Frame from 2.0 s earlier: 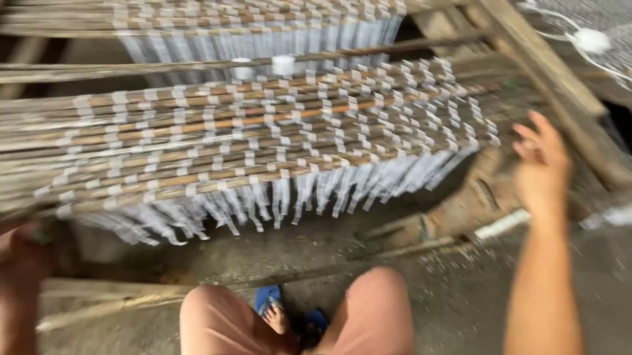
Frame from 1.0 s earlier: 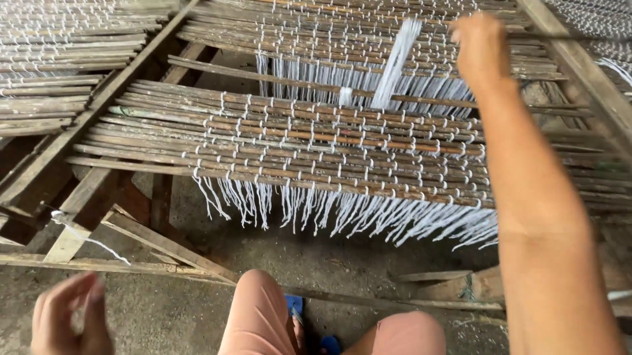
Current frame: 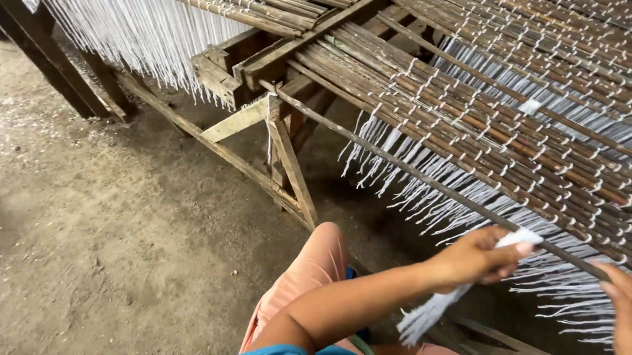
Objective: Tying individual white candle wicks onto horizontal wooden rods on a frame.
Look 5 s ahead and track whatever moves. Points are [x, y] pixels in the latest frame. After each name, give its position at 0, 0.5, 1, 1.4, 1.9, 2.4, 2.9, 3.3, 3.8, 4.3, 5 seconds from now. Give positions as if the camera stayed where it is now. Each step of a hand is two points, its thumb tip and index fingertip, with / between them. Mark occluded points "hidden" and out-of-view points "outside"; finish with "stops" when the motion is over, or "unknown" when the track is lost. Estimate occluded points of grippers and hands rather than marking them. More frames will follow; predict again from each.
dark wooden rod: [464, 202] [464, 233] [440, 228] stops
bundle of white wicks: [464, 281] [441, 240] [432, 245] [435, 246] [418, 240] [379, 211] [373, 207] [376, 216] [416, 228] [419, 227] [411, 222]
single white wick: hidden hidden [443, 248] [462, 259] [448, 269] [562, 345] outside outside outside stops
left hand: [529, 246]/[529, 256] [452, 238]/[446, 247] [450, 240]/[451, 241] [456, 244]/[455, 240] [436, 230]/[438, 230] [404, 212]/[400, 212] [399, 210]/[393, 208] [404, 217]/[400, 214] [422, 225]/[426, 227] stops
right hand: [607, 278]/[590, 259] [563, 295]/[555, 276] [463, 251]/[463, 244] [458, 248]/[460, 238] [493, 254]/[497, 249] [608, 345]/[592, 345] outside outside [429, 251]/[423, 245] [441, 227]/[439, 225] [436, 237]/[440, 230]

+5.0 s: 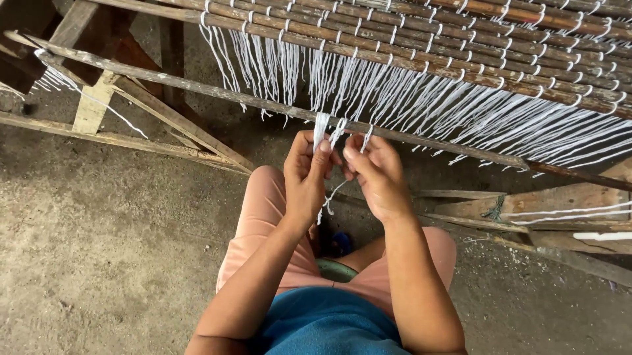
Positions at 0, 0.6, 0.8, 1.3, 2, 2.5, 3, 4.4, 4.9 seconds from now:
bundle of white wicks: [321, 141] [312, 136] [312, 134] [293, 134] [289, 135] [313, 133] [312, 137] [298, 131] [296, 130]
single white wick: [355, 153] [358, 145] [354, 161] [482, 197] [515, 198] [537, 196] stops
single white wick: hidden hidden hidden hidden hidden hidden [334, 132] [461, 179] [494, 187]
left hand: [325, 143]/[331, 144] [317, 138]/[324, 138] [312, 140]/[317, 143] [305, 137]/[300, 149] [299, 138]/[294, 150] [318, 141]/[318, 140] [319, 142]/[323, 146] [308, 136]/[319, 135] [306, 139]/[312, 131]
right hand: [347, 148]/[351, 137] [356, 134]/[355, 132] [366, 135]/[369, 130] [527, 174]/[518, 178] [571, 184]/[555, 179] [368, 182]/[366, 186] [333, 138]/[331, 136] [469, 162]/[454, 169] [510, 174]/[496, 179]

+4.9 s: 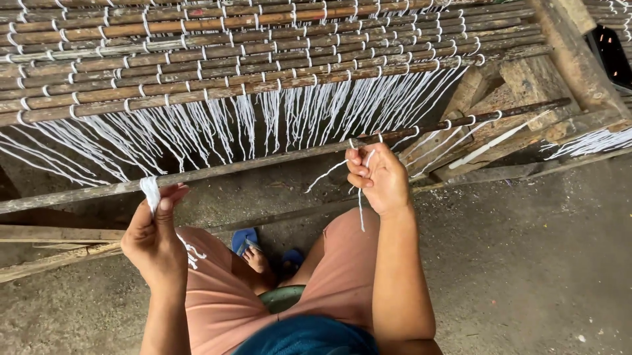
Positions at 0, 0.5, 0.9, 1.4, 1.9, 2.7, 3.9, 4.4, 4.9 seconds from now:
bundle of white wicks: [152, 196] [156, 195] [176, 191] [160, 194] [158, 192] [161, 193] [167, 191] [165, 190] [154, 191]
single white wick: hidden hidden hidden hidden [200, 187] [262, 194] [299, 175] stops
single white wick: hidden hidden hidden hidden hidden hidden hidden [198, 204] [180, 198]
left hand: [168, 199]/[173, 188] [168, 199]/[181, 192] [172, 199]/[180, 190] [159, 203]/[171, 195] [161, 202]/[178, 197] [161, 199]/[170, 196] [172, 204]/[173, 200] [160, 202]/[172, 197] [154, 201]/[160, 199]
right hand: [371, 146]/[364, 156] [367, 147]/[338, 161] [265, 232]/[267, 234] [181, 183]/[180, 182] [178, 194]/[180, 185] [272, 165]/[251, 178] [193, 198]/[190, 191] [199, 191]/[196, 175] [186, 178]/[187, 178]

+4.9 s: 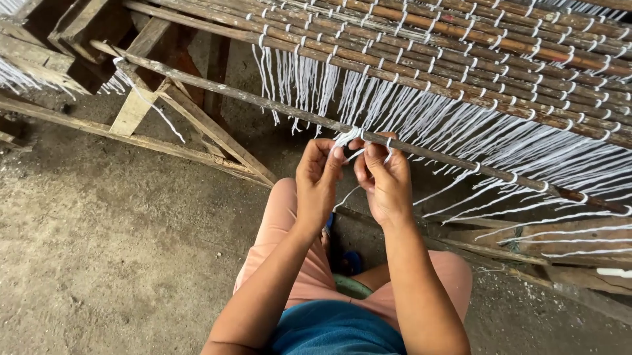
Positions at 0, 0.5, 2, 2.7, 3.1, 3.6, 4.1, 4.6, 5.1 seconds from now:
bundle of white wicks: [344, 141] [333, 143] [336, 140] [308, 134] [308, 136] [309, 138] [288, 124] [282, 126] [281, 126]
single white wick: [370, 156] [392, 184] [430, 183] hidden hidden hidden hidden hidden hidden
single white wick: hidden hidden hidden [348, 154] [340, 152] [342, 153] [336, 162] [339, 167] [346, 171]
left hand: [340, 148]/[342, 149] [333, 148]/[334, 149] [339, 148]/[344, 150] [302, 143]/[310, 142] [303, 145]/[308, 143] [308, 153]/[305, 145] [283, 129]/[288, 128] [279, 139]/[285, 139] [280, 142]/[286, 144]
right hand: [366, 144]/[366, 144] [416, 159]/[393, 162] [351, 139]/[348, 146] [317, 139]/[318, 129] [327, 135]/[329, 133] [310, 145]/[313, 142] [341, 141]/[341, 140] [342, 139]/[324, 144] [366, 137]/[334, 151]

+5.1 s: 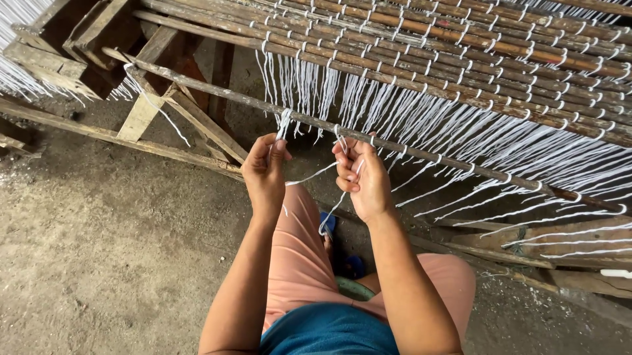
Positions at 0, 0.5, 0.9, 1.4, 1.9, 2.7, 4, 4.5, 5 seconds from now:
dark wooden rod: [385, 144] [385, 144] [385, 144] [385, 144] [385, 144] [385, 144] [385, 144] [385, 144] [403, 109]
bundle of white wicks: [282, 126] [281, 130] [283, 127] [276, 127] [236, 109] [226, 104] [242, 116] hidden hidden
single white wick: [346, 168] [343, 170] [328, 141] hidden hidden hidden hidden hidden hidden
single white wick: hidden hidden hidden [299, 132] [274, 148] [266, 146] [292, 134] [292, 134] hidden
left hand: [282, 142]/[287, 143] [275, 146]/[281, 144] [275, 146]/[281, 142] [267, 138]/[273, 135] [230, 113]/[237, 112] [222, 112]/[229, 111] [239, 126]/[235, 112] unknown
right hand: [364, 136]/[334, 149] [318, 203]/[318, 209] [293, 166]/[287, 176] [304, 126]/[298, 125] [274, 122]/[271, 121] [276, 116]/[260, 124] [321, 242]/[326, 218] outside outside

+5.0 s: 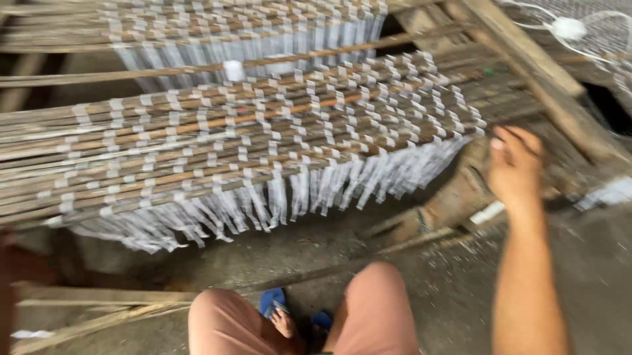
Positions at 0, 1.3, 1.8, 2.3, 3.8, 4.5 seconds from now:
dark wooden rod: [267, 177] [258, 162] stops
light brown wooden rod: [242, 64] [260, 71] [259, 124] [259, 172] [275, 210] [275, 210]
bundle of white wicks: [234, 71] outside [242, 262] [238, 272] [232, 256] [200, 250]
single white wick: hidden hidden hidden hidden [260, 244] [476, 200]
right hand: [501, 145]/[500, 130] outside unknown

